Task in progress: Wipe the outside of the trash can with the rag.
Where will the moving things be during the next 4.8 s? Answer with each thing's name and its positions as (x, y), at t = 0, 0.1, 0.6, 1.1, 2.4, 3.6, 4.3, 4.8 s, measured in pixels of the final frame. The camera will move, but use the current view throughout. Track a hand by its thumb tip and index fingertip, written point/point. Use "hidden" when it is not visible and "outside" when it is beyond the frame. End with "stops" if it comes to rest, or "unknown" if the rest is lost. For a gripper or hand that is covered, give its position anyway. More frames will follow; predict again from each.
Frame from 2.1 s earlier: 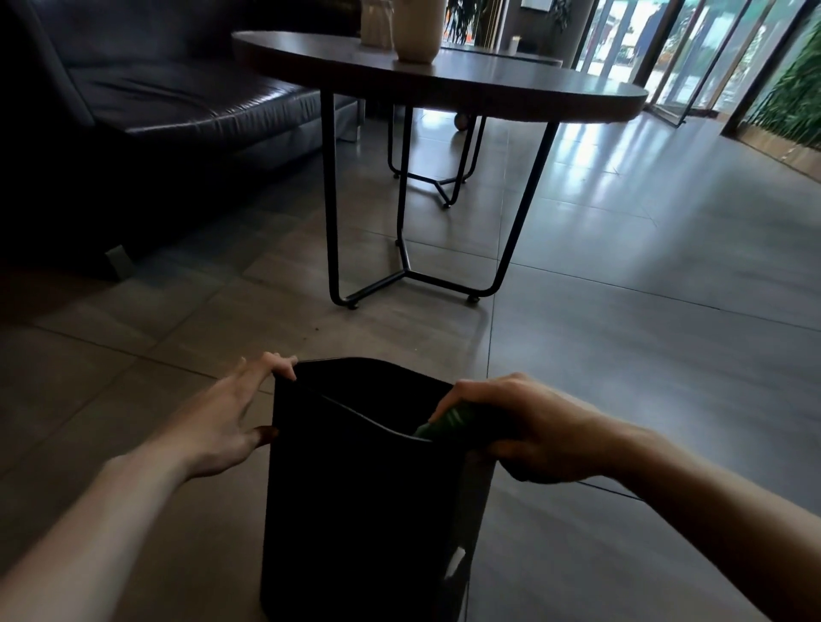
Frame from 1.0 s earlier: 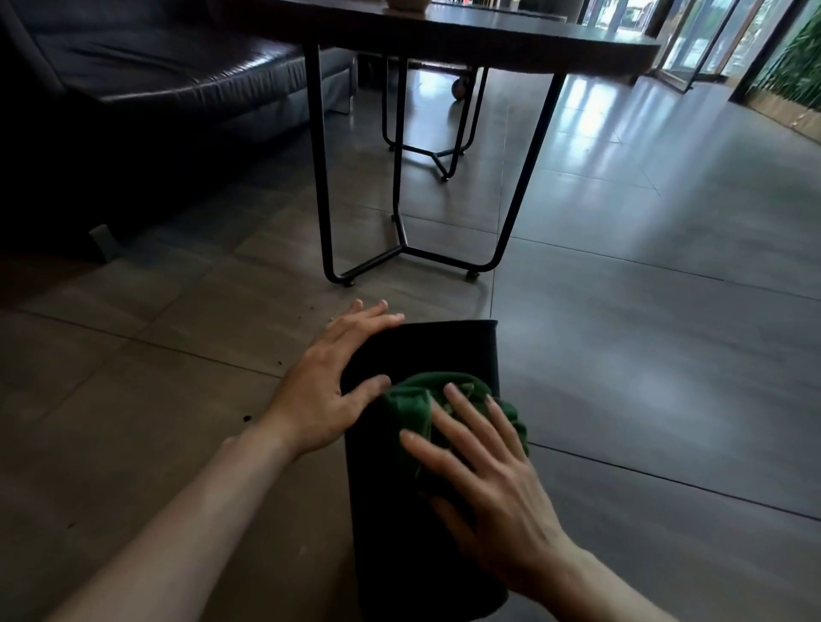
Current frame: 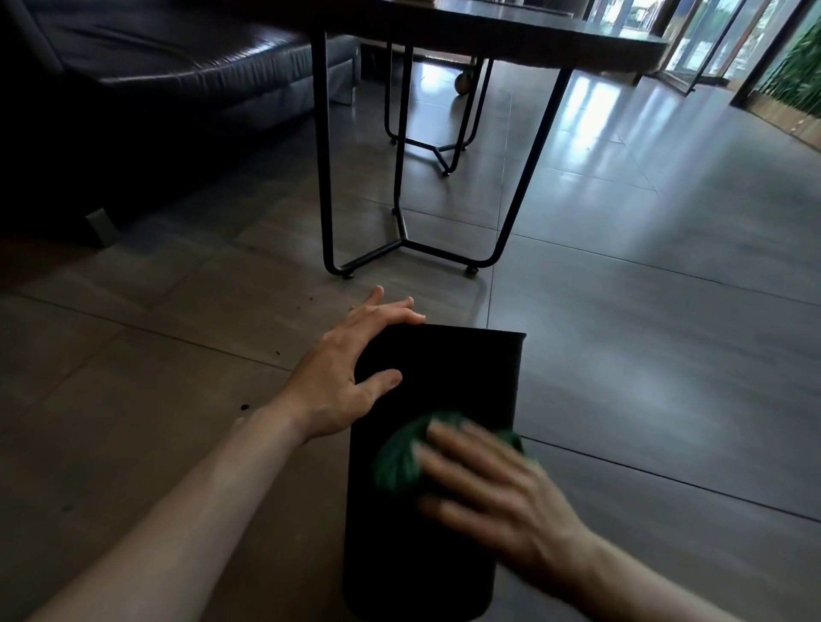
green rag: (430, 451) (446, 352) (416, 489) (454, 522) (435, 455) (437, 446) (463, 352) (449, 563)
right hand: (442, 503)/(421, 492) (461, 395)/(443, 381) (437, 549)/(416, 538) (425, 591)/(389, 550) (466, 507)/(437, 506) (460, 492)/(435, 485) (474, 403)/(446, 382) (438, 606)/(415, 568)

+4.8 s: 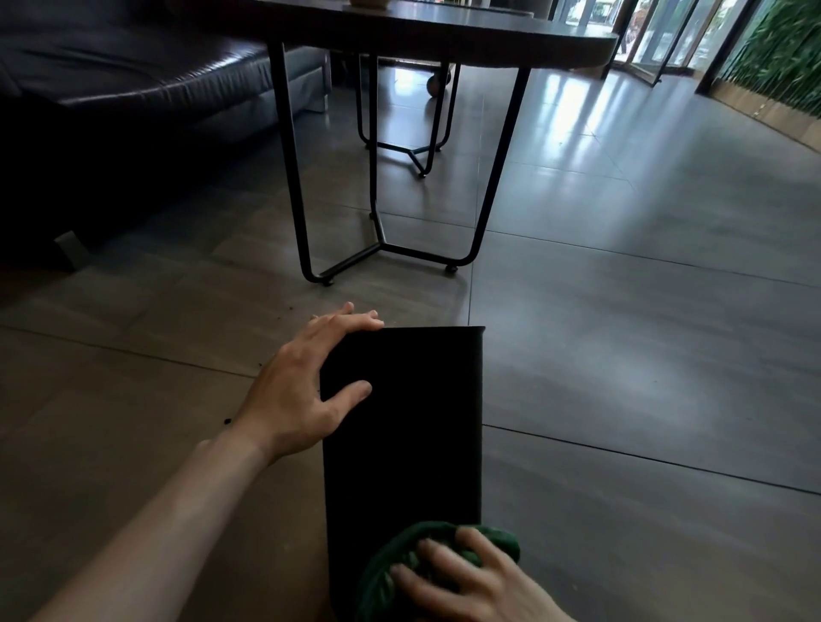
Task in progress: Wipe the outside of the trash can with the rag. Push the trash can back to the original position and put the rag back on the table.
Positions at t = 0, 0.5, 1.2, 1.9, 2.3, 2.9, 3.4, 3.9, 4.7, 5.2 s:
black trash can: (403, 475) (362, 473) (335, 469) (392, 364) (397, 351) (399, 340) stops
green rag: (430, 558) (541, 354) (464, 449) (491, 363) (492, 354) (435, 259) (429, 285) (426, 297) hidden hidden
left hand: (366, 386)/(377, 323) (336, 365)/(319, 347) (227, 346)/(218, 304) (306, 305)/(319, 301) (325, 291)/(325, 283) (447, 259)/(447, 167) (420, 311)/(432, 261) (408, 318)/(426, 261) unknown
right hand: (420, 602)/(395, 566) (542, 353)/(534, 301) (458, 364)/(437, 379) (486, 326)/(494, 306) (494, 310)/(493, 302) (427, 284)/(441, 206) (438, 307)/(437, 255) (434, 316)/(424, 271) unknown

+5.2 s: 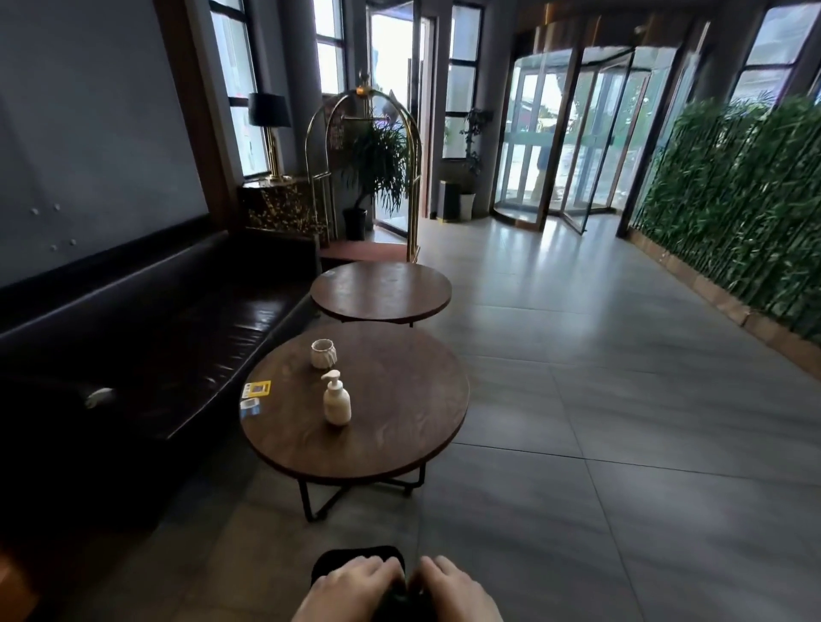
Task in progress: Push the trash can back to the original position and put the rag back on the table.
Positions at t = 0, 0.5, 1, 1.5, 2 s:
green rag: (407, 599) (381, 471) (376, 426) (404, 402) (411, 401)
left hand: (413, 589)/(407, 566) (363, 482)/(381, 454) (363, 435)/(375, 414) (393, 411)/(401, 394) (408, 415)/(405, 401)
right hand: (401, 587)/(412, 575) (385, 481)/(387, 461) (385, 435)/(380, 419) (412, 406)/(404, 395) (411, 409)/(409, 402)

